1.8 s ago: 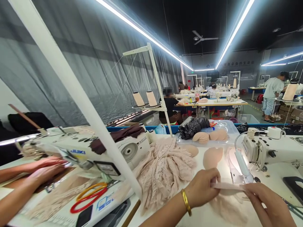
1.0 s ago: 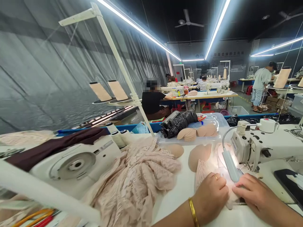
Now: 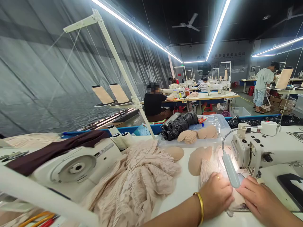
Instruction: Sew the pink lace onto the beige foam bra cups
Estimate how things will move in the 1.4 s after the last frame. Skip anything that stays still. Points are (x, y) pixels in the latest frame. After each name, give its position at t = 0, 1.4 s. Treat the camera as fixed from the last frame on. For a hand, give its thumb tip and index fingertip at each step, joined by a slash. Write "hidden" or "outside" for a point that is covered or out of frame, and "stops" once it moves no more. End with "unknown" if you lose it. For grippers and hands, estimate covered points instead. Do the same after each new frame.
pink lace piece: (222, 172) (219, 159)
left hand: (234, 198)/(226, 198) (228, 182)/(226, 181)

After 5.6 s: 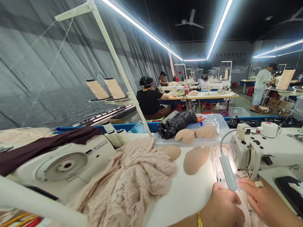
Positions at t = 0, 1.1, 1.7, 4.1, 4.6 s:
pink lace piece: (242, 205) (238, 203) (237, 200) (235, 192) (234, 192)
left hand: (241, 225)/(239, 208) (222, 200)/(225, 201) (222, 194)/(222, 192) (220, 192)/(224, 193) (222, 191)/(224, 191)
right hand: (250, 191)/(238, 185) (251, 193)/(245, 195) (251, 186)/(246, 186) (242, 191)/(235, 178) (242, 191)/(235, 177)

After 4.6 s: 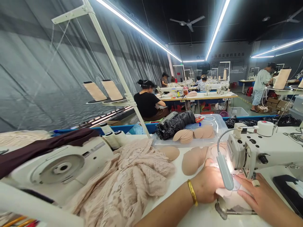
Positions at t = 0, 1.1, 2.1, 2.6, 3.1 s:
pink lace piece: (232, 192) (233, 191) (226, 179) (223, 174) (216, 161)
left hand: (220, 191)/(223, 191) (220, 192)/(222, 192) (234, 214)/(227, 213) unknown
right hand: (241, 191)/(234, 177) (248, 186)/(243, 176) (242, 206)/(243, 215) (241, 195)/(236, 197) (241, 192)/(235, 187)

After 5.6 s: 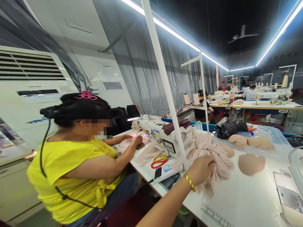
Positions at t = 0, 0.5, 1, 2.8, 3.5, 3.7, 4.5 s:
pink lace piece: hidden hidden hidden (270, 200) outside (282, 218) (273, 213)
left hand: (215, 167)/(215, 167) (207, 130)/(204, 127) (250, 165)/(247, 158) (260, 209)/(263, 211) (300, 216)/(278, 204) (291, 216)/(265, 205) (239, 147)/(236, 143)

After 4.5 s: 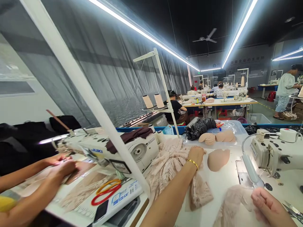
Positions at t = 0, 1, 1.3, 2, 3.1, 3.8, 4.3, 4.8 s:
pink lace piece: (237, 207) (244, 220) outside (233, 182) (235, 187) (247, 189) (248, 189) (245, 185)
left hand: (209, 148)/(206, 144) outside/(249, 188) outside/(242, 218) (242, 197)/(240, 199) (246, 195)/(246, 198) (250, 189)/(249, 188) (248, 185)/(248, 185) (237, 185)/(243, 181)
right hand: (252, 193)/(253, 208) outside (253, 214)/(252, 225) (256, 196)/(246, 198) (261, 200)/(252, 199) (263, 193)/(255, 191) (264, 191)/(257, 194) (257, 189)/(253, 188)

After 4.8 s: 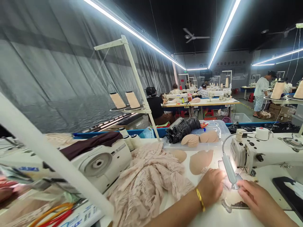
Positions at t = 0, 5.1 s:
pink lace piece: (227, 186) (238, 200)
left hand: (219, 188)/(226, 183) (225, 195)/(224, 198)
right hand: (238, 189)/(234, 188) (247, 198)/(247, 207)

